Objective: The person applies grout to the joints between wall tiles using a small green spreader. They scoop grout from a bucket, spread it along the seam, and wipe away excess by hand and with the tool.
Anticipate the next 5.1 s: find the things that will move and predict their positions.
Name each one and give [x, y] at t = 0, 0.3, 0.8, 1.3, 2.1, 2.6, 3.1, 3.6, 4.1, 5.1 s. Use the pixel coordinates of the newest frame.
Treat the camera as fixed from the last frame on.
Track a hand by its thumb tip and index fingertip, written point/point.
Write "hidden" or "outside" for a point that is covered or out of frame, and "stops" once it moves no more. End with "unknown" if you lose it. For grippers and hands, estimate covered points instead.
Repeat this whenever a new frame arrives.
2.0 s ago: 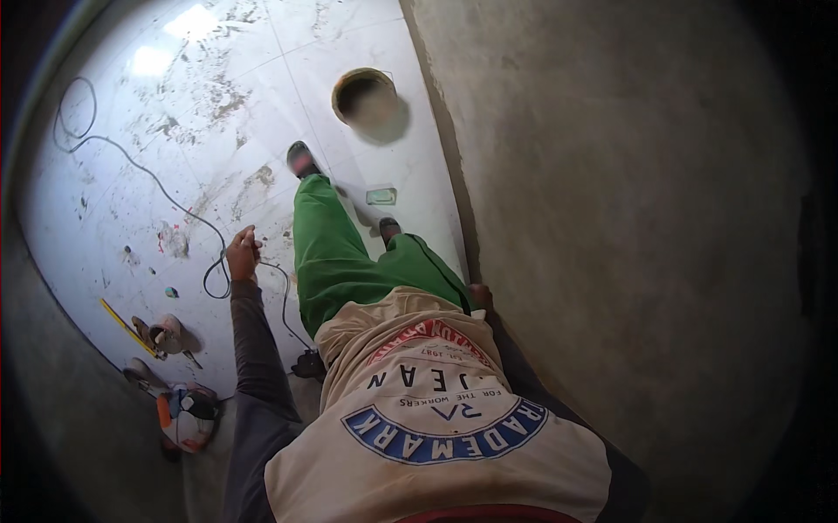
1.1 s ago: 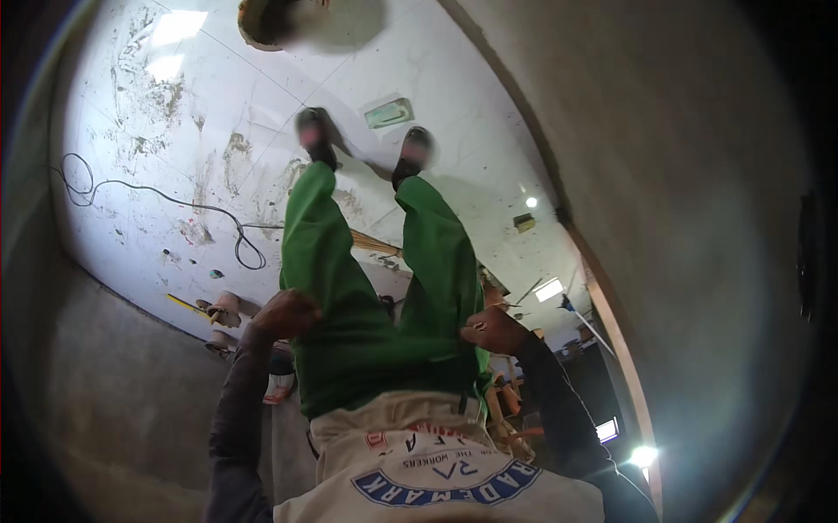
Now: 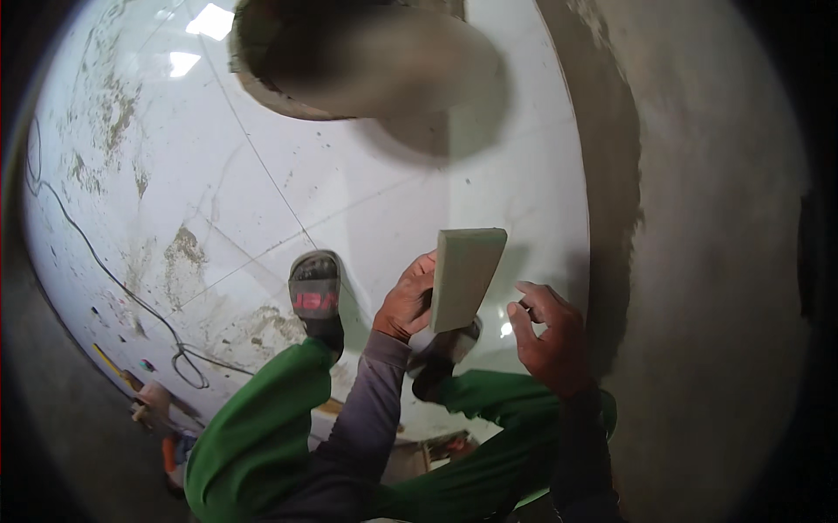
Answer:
green hand float (spreader): [466, 277] [445, 265] [309, 243] [325, 261] [330, 65] [356, 49] [554, 138] [594, 73] [591, 117] [579, 117]
left hand: [443, 267]/[464, 254] [430, 241]/[470, 226] [292, 253]/[302, 235] [295, 252]/[317, 228] [323, 50]/[325, 57] [331, 51]/[360, 41] [541, 112]/[549, 107] [577, 50]/[575, 48] [580, 84]/[570, 87] [571, 94]/[565, 90]
right hand: [514, 310]/[522, 290] [491, 218]/[488, 201] [402, 241]/[415, 240] [489, 149]/[495, 135] [500, 201]/[521, 173] [500, 200]/[521, 172] [506, 207]/[522, 172] [508, 215]/[524, 178] [500, 220]/[518, 183] [502, 216]/[516, 180]

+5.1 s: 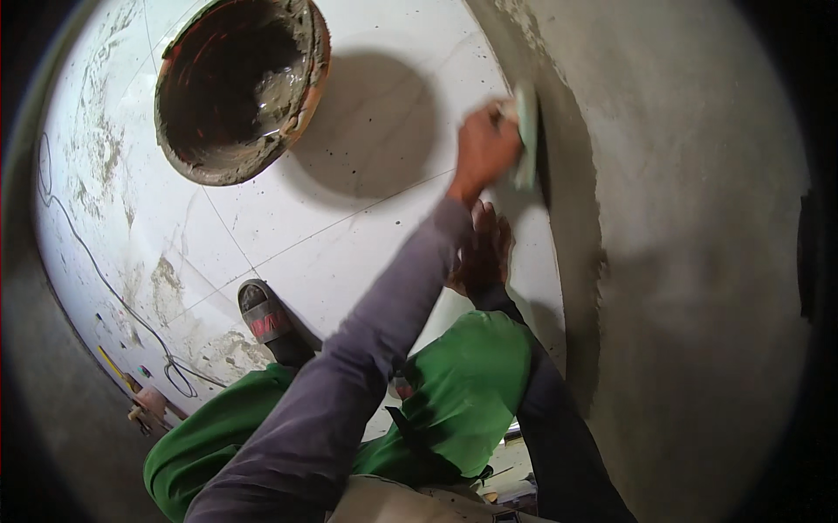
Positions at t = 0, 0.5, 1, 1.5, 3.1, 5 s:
green hand float (spreader): [525, 136] [551, 215] [532, 191] [555, 215] [416, 2] [528, 236]
left hand: [512, 110]/[510, 106] [536, 175]/[531, 167] [524, 162]/[521, 150] [531, 171]/[526, 160] outside [522, 229]/[521, 211]
right hand: [451, 252]/[462, 214] [457, 252]/[472, 211] [452, 250]/[463, 213] [447, 251]/[463, 211] [440, 250]/[451, 209] [494, 399]/[507, 401]

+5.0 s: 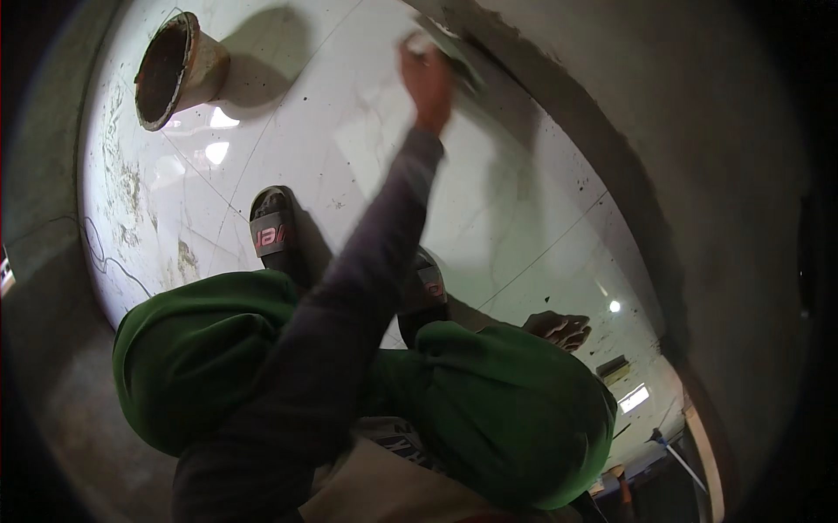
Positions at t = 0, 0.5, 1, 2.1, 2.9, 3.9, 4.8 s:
green hand float (spreader): [452, 55] [520, 106] [375, 17] [463, 67] [594, 202] [516, 111] [539, 146]
left hand: [431, 47]/[427, 38] [508, 91]/[512, 79] outside [454, 44]/[452, 33] [587, 189]/[587, 174] [505, 88]/[506, 75] [529, 131]/[525, 115]

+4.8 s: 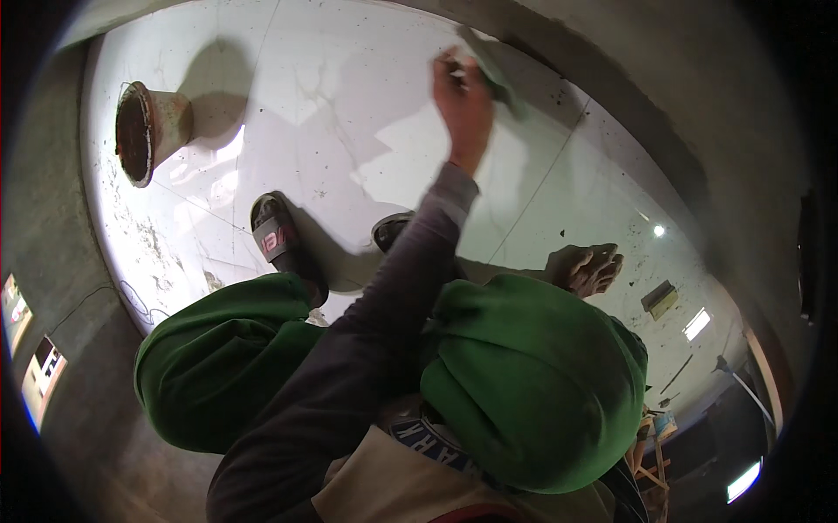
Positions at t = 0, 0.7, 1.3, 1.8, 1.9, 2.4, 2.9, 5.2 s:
green hand float (spreader): [490, 72] [475, 54] [296, 19] [428, 35] [457, 43] [433, 44] [548, 83] [277, 130]
left hand: [471, 61]/[462, 47] [450, 38]/[450, 32] [256, 2]/outside [397, 16]/[396, 2] [442, 28]/[438, 11] [408, 34]/[412, 25] [531, 71]/[526, 61] unknown

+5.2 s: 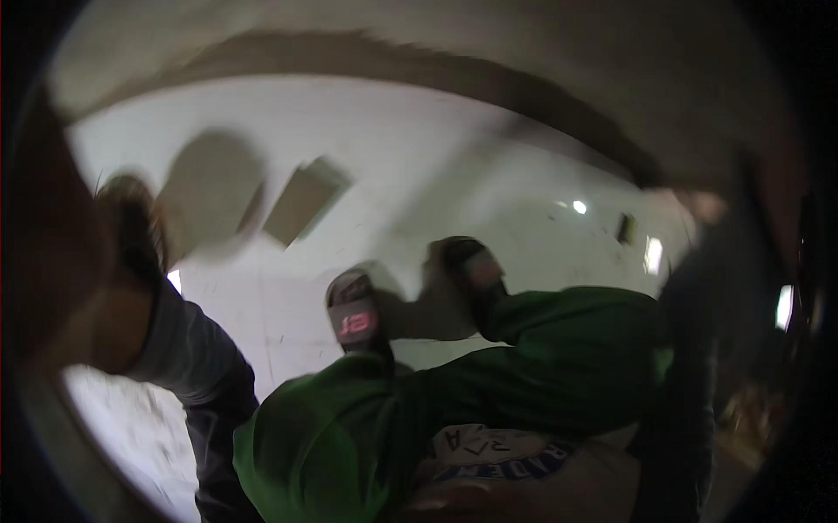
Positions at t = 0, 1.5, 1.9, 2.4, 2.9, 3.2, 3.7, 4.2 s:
black eyeglasses with green arms: hidden [589, 171] [650, 213] [655, 226] [634, 207] [640, 206] [681, 249] [717, 284]
left hand: [171, 39]/[186, 3] [488, 87]/[492, 76] [604, 130]/[597, 126] [618, 156]/[618, 156] [582, 141]/[585, 143] [595, 144]/[597, 144] [643, 192]/[648, 180] [676, 278]/[722, 253]

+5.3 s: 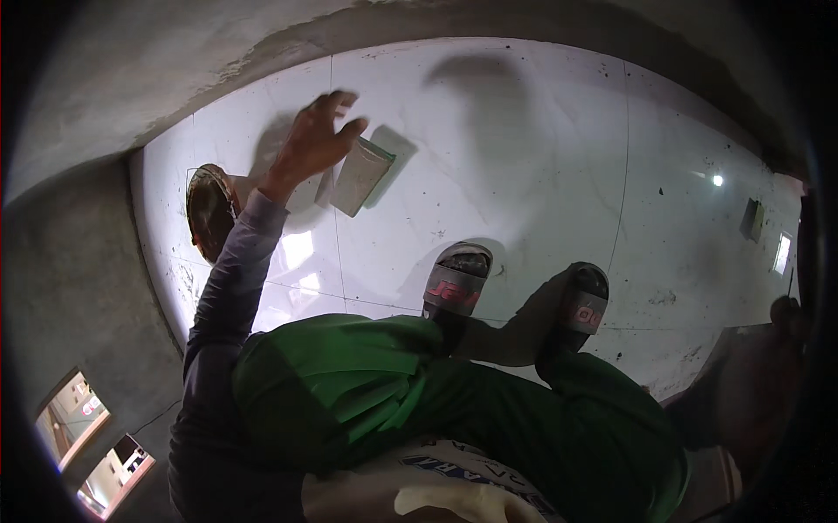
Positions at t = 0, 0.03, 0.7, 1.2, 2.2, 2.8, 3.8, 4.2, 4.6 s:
green hand float (spreader): [363, 177] [363, 177] [490, 177] [571, 210] [673, 75] [644, 78] [677, 99] [751, 112] [748, 135]
left hand: [364, 123]/[354, 99] [356, 135]/[346, 111] [460, 179]/[479, 168] [528, 204]/[538, 205] [305, 259]/[310, 252] [320, 285]/[324, 280] [304, 215]/[307, 208] [298, 210]/[296, 208] [288, 209]/[288, 207]

